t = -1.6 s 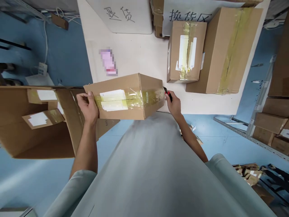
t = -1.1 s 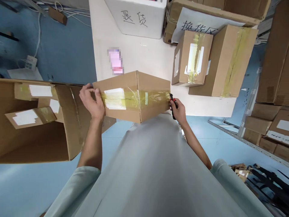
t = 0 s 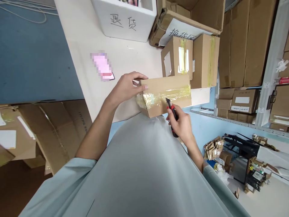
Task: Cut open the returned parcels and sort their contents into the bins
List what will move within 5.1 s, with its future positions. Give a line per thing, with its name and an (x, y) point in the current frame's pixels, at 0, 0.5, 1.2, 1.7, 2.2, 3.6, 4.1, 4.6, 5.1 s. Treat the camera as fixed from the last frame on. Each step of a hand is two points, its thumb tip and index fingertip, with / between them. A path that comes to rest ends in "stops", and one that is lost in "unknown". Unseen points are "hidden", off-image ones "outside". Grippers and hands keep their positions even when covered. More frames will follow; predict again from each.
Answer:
long taped cardboard parcel: (165, 95) (164, 95) (163, 95) (165, 95) (171, 95) (168, 93) (171, 96) stops
red and black utility knife: (173, 113) (136, 109) (132, 105) (161, 127) (211, 108) (263, 83) (260, 90) (262, 95) (251, 100)
left hand: (148, 87)/(148, 79) (146, 88)/(148, 82) (146, 89)/(147, 82) (145, 87)/(144, 80) (159, 92)/(159, 82) (185, 94)/(185, 92) (188, 97)/(187, 95) (188, 101)/(188, 100) (186, 97)/(185, 96)
right hand: (168, 110)/(166, 106) (147, 107)/(149, 98) (147, 106)/(146, 102) (156, 118)/(155, 113) (194, 105)/(191, 103) (192, 93)/(187, 91) (194, 99)/(189, 100) (193, 105)/(188, 105) (193, 109)/(189, 110)

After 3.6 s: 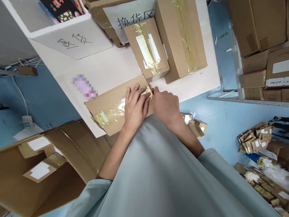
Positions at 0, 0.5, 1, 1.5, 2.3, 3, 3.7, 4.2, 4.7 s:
long taped cardboard parcel: (120, 105) (125, 108) (127, 111) (126, 108) (128, 108) (106, 115) (126, 105) (122, 105) (121, 103)
red and black utility knife: (154, 91) (167, 103) (180, 113) (181, 116) (168, 91) (144, 102) stops
left hand: (147, 98)/(150, 94) (152, 101)/(155, 97) (155, 106)/(158, 103) (150, 102)/(153, 100) (104, 116)/(85, 115) (69, 132)/(64, 129) unknown
right hand: (155, 96)/(155, 92) (162, 101)/(161, 103) (161, 111)/(160, 109) (165, 114)/(165, 114) (173, 97)/(174, 89) (147, 98)/(148, 100) (156, 100)/(160, 96) (155, 89)/(157, 87) (144, 68)/(146, 67)

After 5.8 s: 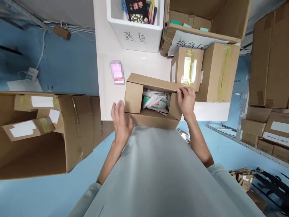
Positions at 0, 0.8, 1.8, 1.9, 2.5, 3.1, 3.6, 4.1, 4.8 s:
long taped cardboard parcel: (153, 101) (146, 101) (144, 101) (144, 102) (143, 102) (142, 104) (146, 105) stops
green product box: (155, 102) (155, 102) (145, 103) (144, 103) (143, 101) (143, 101) (166, 99) (175, 101) (185, 107)
left hand: (131, 116)/(126, 101) (113, 110)/(118, 101) (119, 111)/(123, 104) (118, 112)/(123, 105) (119, 112)/(124, 106) (133, 111)/(129, 96) (155, 112)/(151, 94) (168, 116)/(158, 99) (167, 114)/(164, 95)
right hand: (178, 89)/(177, 89) (172, 93)/(177, 85) (144, 106)/(144, 97) (144, 107)/(144, 97) (143, 106)/(144, 97) (146, 101)/(151, 90) (177, 93)/(172, 87) (216, 89)/(199, 84) (192, 106)/(192, 95)

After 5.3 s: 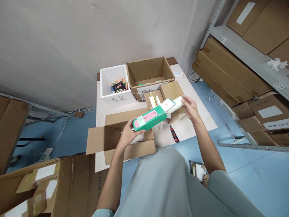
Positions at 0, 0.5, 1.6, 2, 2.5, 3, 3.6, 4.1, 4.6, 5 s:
green product box: (150, 119) (153, 106) stops
white thermos bottle: (176, 104) (182, 101) (161, 111) (168, 111) (163, 113) (163, 113) (160, 113) (164, 112) (166, 112) (170, 109)
left hand: (145, 130)/(138, 118) (153, 116)/(144, 108) (166, 124)/(156, 112) (161, 125)/(165, 122) (166, 129)/(158, 117) (160, 127)/(158, 119) (162, 127)/(157, 120) (158, 125)/(159, 122) (164, 125)/(165, 122) (169, 116)/(167, 113)
right hand: (181, 100)/(181, 96) (198, 91)/(196, 86) (162, 93)/(161, 90) (172, 90)/(163, 91) (166, 96)/(162, 93) (167, 97)/(163, 94) (168, 97)/(165, 94) (170, 96)/(165, 95) (172, 97)/(165, 97) (175, 97)/(174, 95)

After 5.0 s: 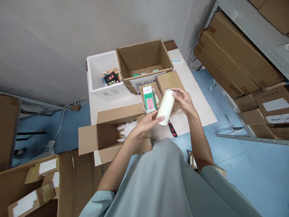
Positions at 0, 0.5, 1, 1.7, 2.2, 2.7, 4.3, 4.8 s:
green product box: (149, 99) (150, 105) (152, 104) (153, 102) (153, 104) (153, 103) (154, 98) (153, 101)
white thermos bottle: (166, 107) (171, 102) (175, 96) (165, 75) (160, 80) (152, 93) hidden hidden
left hand: (164, 115)/(163, 110) (156, 96)/(148, 85) (151, 92)/(151, 92) (147, 100)/(157, 96) (146, 106)/(154, 101) (147, 105)/(154, 100) (153, 89)/(155, 83) (152, 88)/(154, 88)
right hand: (172, 94)/(171, 90) (179, 91)/(179, 87) (187, 84)/(187, 79) (177, 59)/(177, 53) (162, 69)/(165, 62) (152, 92)/(151, 92) unknown

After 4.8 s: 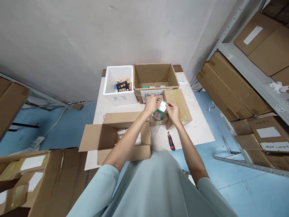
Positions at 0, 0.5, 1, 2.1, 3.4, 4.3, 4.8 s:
green product box: (159, 111) (160, 110) (160, 111) (158, 109) (147, 80) (138, 83) (141, 85)
left hand: (160, 100)/(162, 101) (159, 100)/(161, 100) (160, 104)/(163, 104) (155, 115)/(156, 107) (145, 91)/(142, 87) (139, 87)/(140, 82) (139, 112)/(138, 108)
right hand: (166, 103)/(164, 103) (158, 111)/(162, 101) (160, 111)/(162, 102) (158, 110)/(160, 102) (148, 87)/(151, 84) (145, 86)/(146, 84) (157, 126)/(156, 124)

